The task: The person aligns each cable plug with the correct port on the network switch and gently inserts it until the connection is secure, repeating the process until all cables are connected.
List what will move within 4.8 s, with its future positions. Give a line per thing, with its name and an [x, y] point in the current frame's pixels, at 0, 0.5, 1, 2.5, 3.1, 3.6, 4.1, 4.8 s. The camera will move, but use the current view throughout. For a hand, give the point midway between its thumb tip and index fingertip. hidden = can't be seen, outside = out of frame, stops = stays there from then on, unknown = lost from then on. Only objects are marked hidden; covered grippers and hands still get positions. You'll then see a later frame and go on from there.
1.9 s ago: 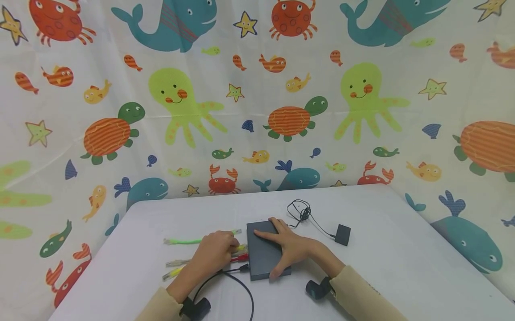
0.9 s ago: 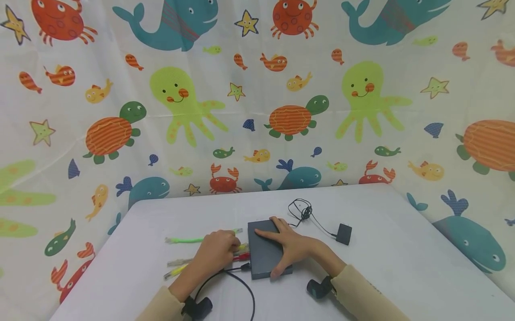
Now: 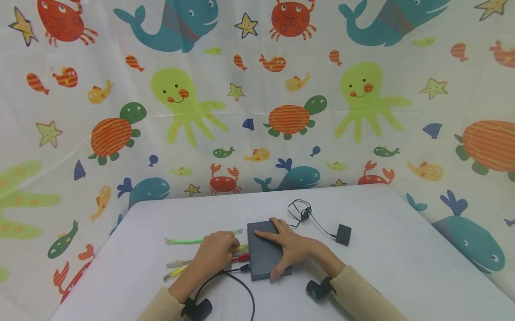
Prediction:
yellow network cable: [205, 259] [204, 258] [211, 255] [211, 256] [211, 255] [211, 255] [212, 255] [215, 251]
left hand: [231, 250] [230, 249] [235, 245] [236, 246] [236, 245] [238, 244] [238, 243] [229, 234]

